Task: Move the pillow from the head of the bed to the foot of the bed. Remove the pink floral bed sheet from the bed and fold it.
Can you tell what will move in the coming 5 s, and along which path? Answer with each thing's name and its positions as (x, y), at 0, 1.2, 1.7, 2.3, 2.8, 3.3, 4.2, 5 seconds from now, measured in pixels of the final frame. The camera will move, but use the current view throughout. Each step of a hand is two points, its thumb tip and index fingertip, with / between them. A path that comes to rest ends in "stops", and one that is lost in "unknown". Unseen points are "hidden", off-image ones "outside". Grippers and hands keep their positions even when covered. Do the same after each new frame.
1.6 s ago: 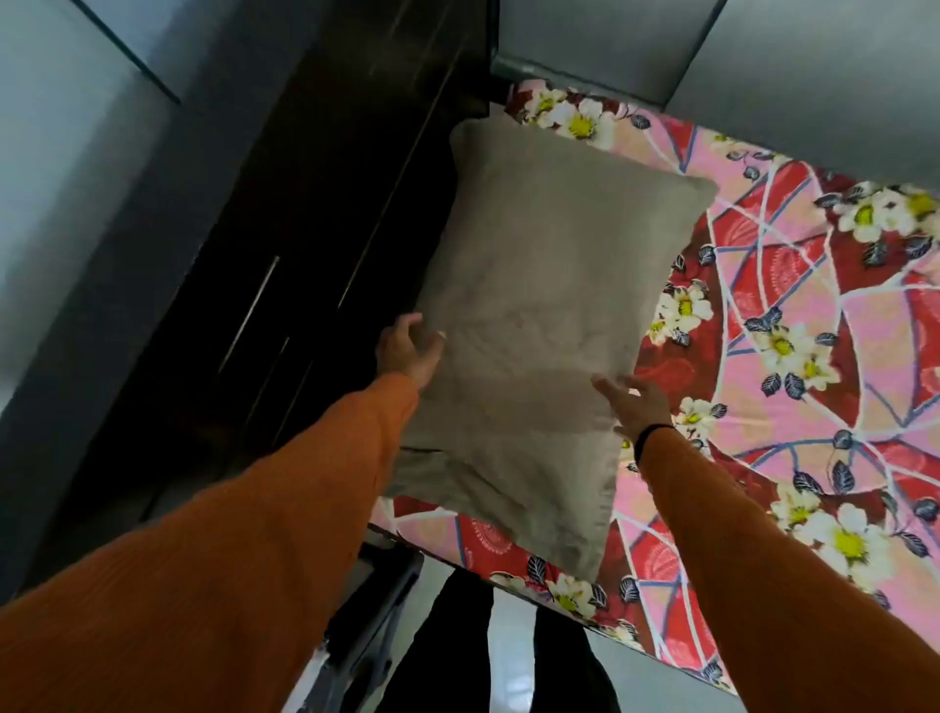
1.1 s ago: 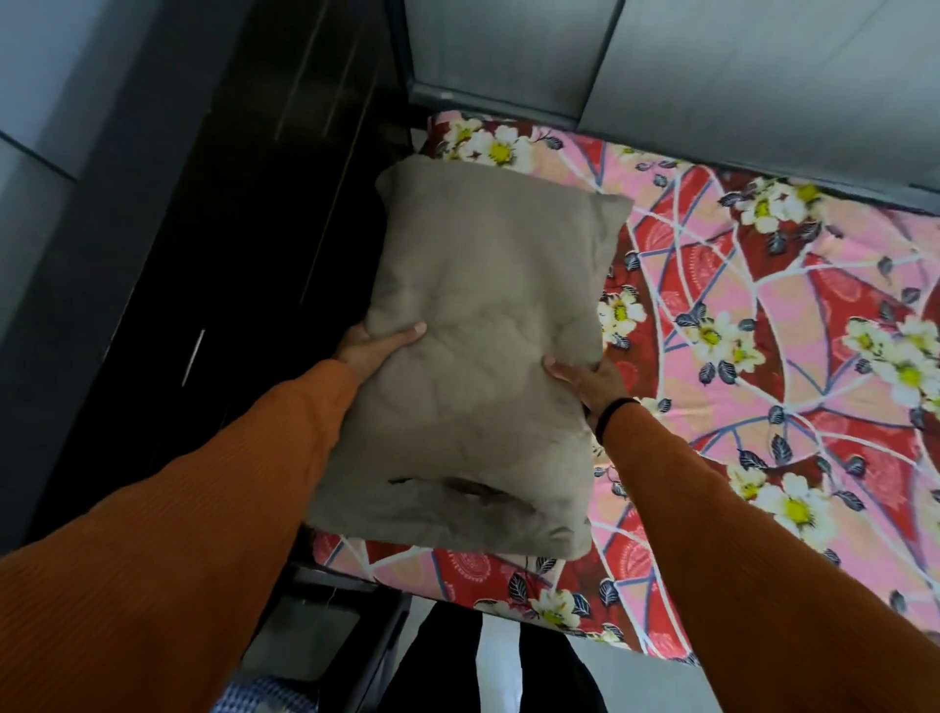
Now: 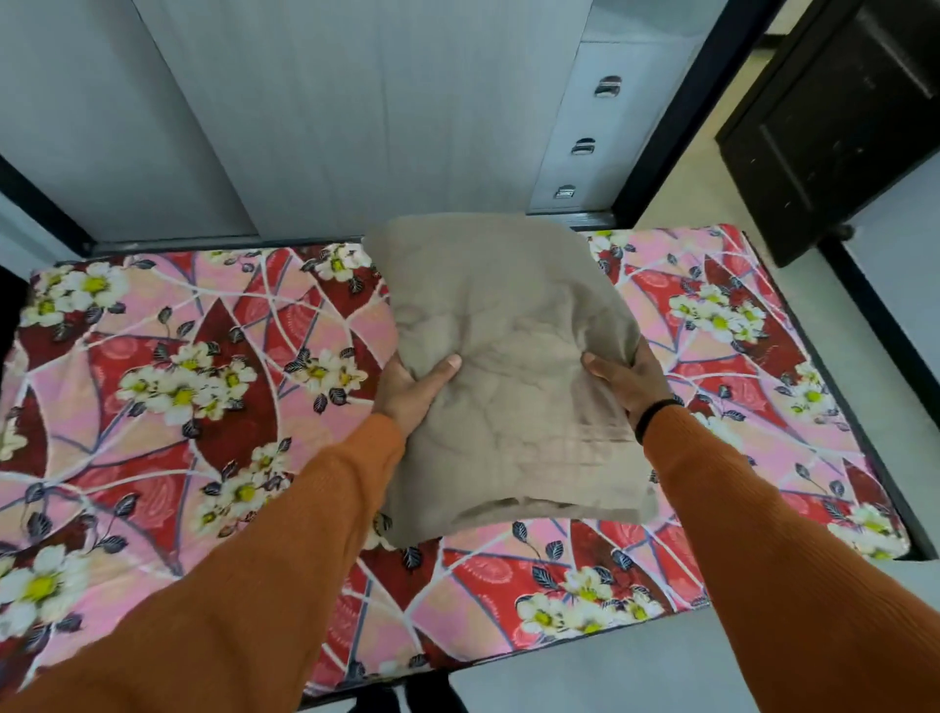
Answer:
grey-beige pillow: (514, 375) (514, 415) (527, 397) (496, 412) (358, 457) hidden hidden hidden
pink floral bed sheet: (338, 426) (338, 426) (338, 426) (338, 426) (338, 426) (25, 570) outside (13, 421)
left hand: (459, 359)/(435, 345) (478, 477)/(444, 462) (485, 474)/(467, 442) (434, 532)/(437, 515) (115, 692)/(121, 679) outside outside outside
right hand: (581, 359)/(604, 335) (573, 448)/(602, 444) (599, 416)/(621, 419) (488, 495)/(506, 463) (194, 653)/(210, 607) outside/(21, 686) outside outside

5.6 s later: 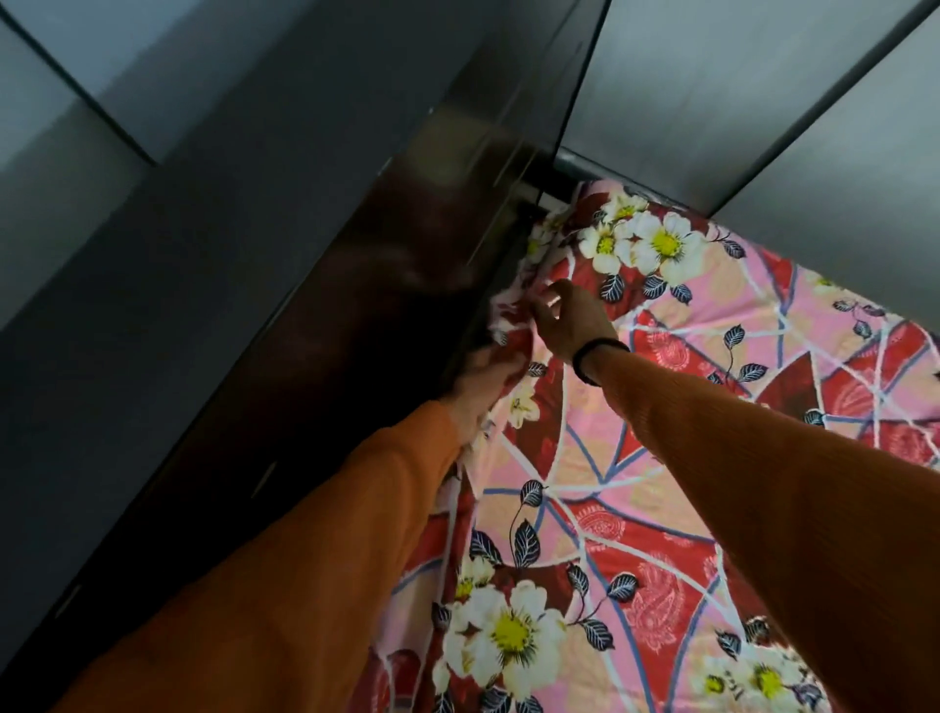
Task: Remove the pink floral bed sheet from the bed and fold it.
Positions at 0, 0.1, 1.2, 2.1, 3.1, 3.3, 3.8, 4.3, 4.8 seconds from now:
pink floral bed sheet: (676, 500) (662, 485) (693, 458) (729, 432) (719, 645) outside outside outside outside
left hand: (525, 365)/(526, 355) (565, 390)/(569, 391) (564, 355)/(542, 364) (575, 343)/(564, 349) outside outside outside outside outside
right hand: (530, 299)/(544, 296) (518, 295)/(548, 269) (573, 247)/(589, 205) (785, 160)/(782, 168) outside outside outside outside outside

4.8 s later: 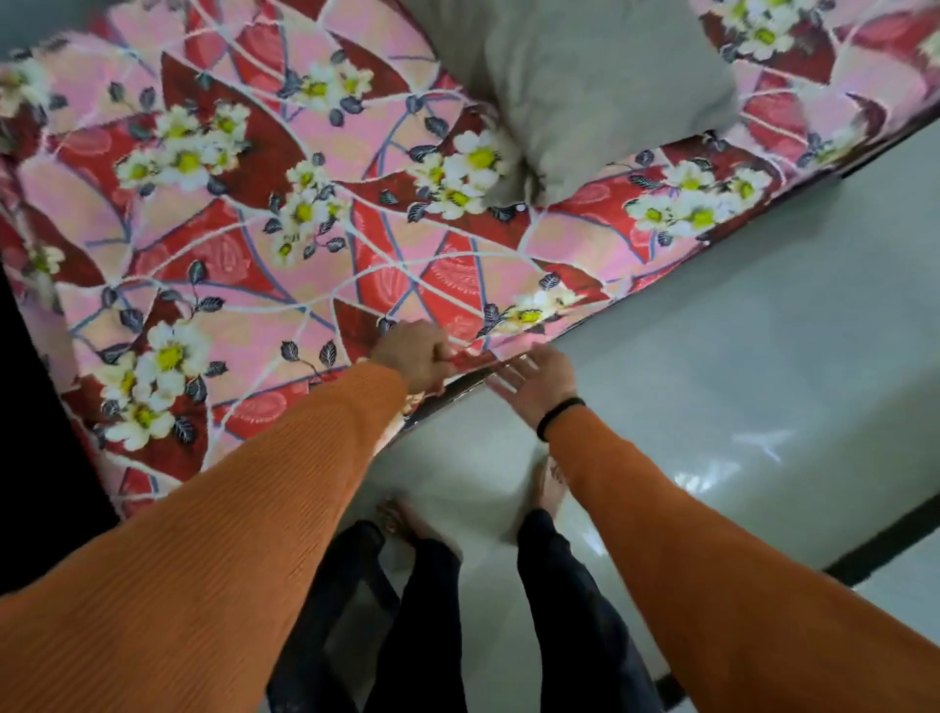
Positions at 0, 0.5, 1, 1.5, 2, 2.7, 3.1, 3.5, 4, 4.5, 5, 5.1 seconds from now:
pink floral bed sheet: (397, 206) (469, 134) (661, 55) (736, 3) outside outside outside outside outside outside outside outside
left hand: (451, 371)/(443, 369) (498, 302)/(497, 307) (692, 207)/(685, 208) (686, 202)/(678, 204) outside/(934, 39) outside outside outside outside outside outside outside
right hand: (525, 348)/(508, 345) (654, 230)/(652, 226) (668, 249)/(663, 231) (875, 81)/(840, 115) outside/(930, 77) outside outside outside outside outside outside outside

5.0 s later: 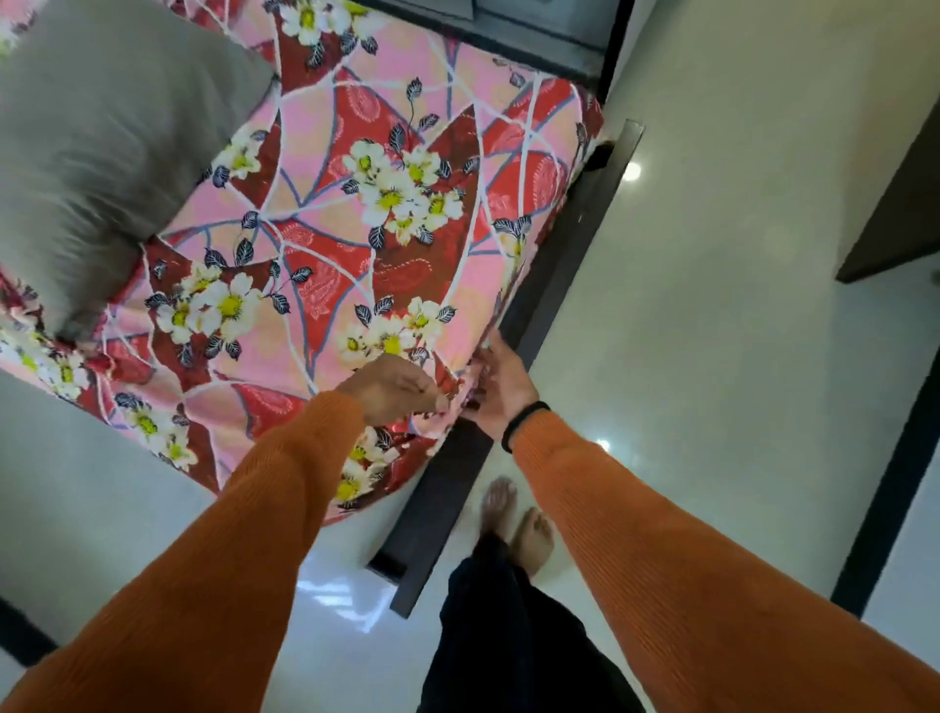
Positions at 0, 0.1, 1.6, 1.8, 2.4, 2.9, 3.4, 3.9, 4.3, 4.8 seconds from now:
pink floral bed sheet: (301, 243) (293, 235) (357, 72) (355, 38) (340, 29) (257, 30) (254, 71) outside outside outside
left hand: (442, 404)/(438, 405) (437, 406)/(435, 408) (574, 75)/(557, 92) outside/(514, 29) outside outside outside outside outside outside
right hand: (487, 330)/(460, 351) (499, 294)/(478, 312) (562, 22)/(550, 42) outside outside outside outside outside outside outside

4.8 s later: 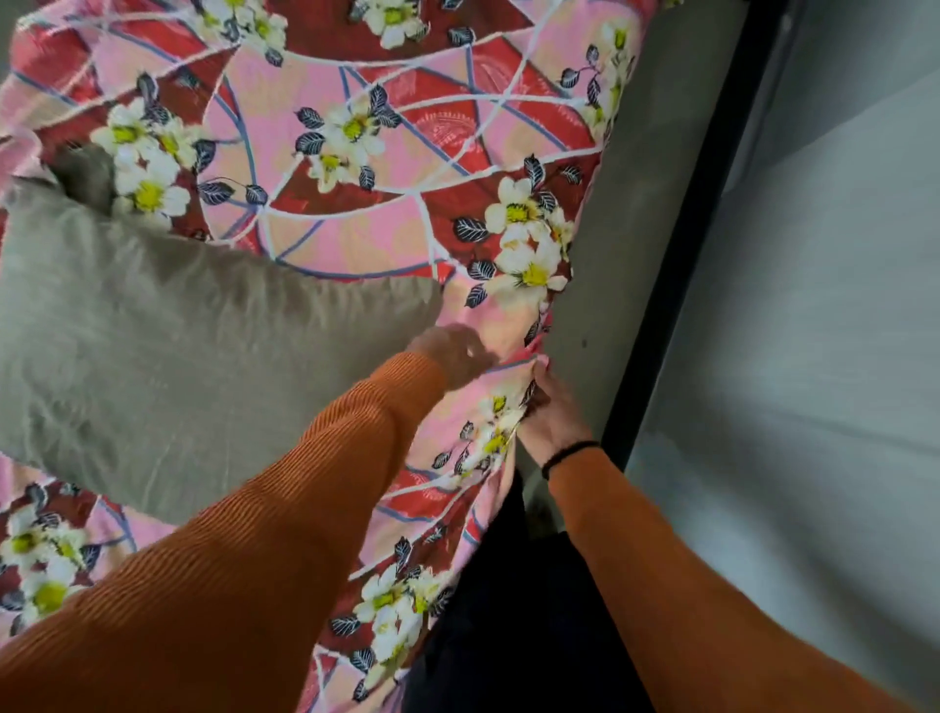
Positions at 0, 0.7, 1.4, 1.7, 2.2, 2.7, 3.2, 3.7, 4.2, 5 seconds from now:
pink floral bed sheet: (338, 235) (385, 160) (391, 2) outside outside outside outside outside outside (393, 89)
left hand: (495, 356)/(473, 361) (533, 337)/(517, 332) (610, 133)/(589, 132) (568, 129)/(554, 134) outside outside outside outside outside outside
right hand: (523, 356)/(514, 361) (581, 244)/(566, 253) (622, 180)/(620, 146) outside outside outside outside outside outside outside

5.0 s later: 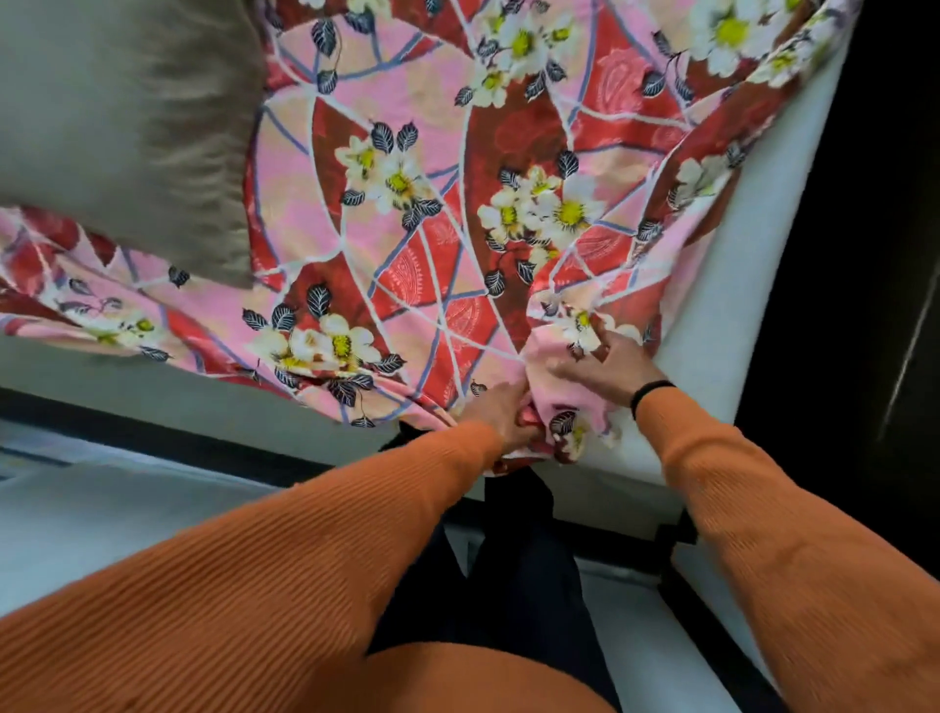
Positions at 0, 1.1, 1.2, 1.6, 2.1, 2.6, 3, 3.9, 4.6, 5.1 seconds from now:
pink floral bed sheet: (397, 221) (442, 209) (441, 210) (449, 208) (438, 132) (491, 65) (491, 15) (385, 17) (371, 81) (364, 163)
left hand: (539, 436)/(533, 393) (645, 381)/(603, 348) (604, 372)/(582, 354) (554, 374)/(563, 373) (624, 154)/(601, 164) (652, 121)/(642, 133) (643, 98)/(632, 114) (339, 72)/(336, 64) (351, 97)/(335, 142) (343, 224)/(343, 242)
right hand: (549, 363)/(580, 346) (602, 452)/(621, 446) (584, 468)/(612, 451) (624, 277)/(632, 294) (602, 225)/(632, 190) (722, 59)/(731, 92) outside outside (373, 121)/(397, 132) (352, 305)/(389, 267)

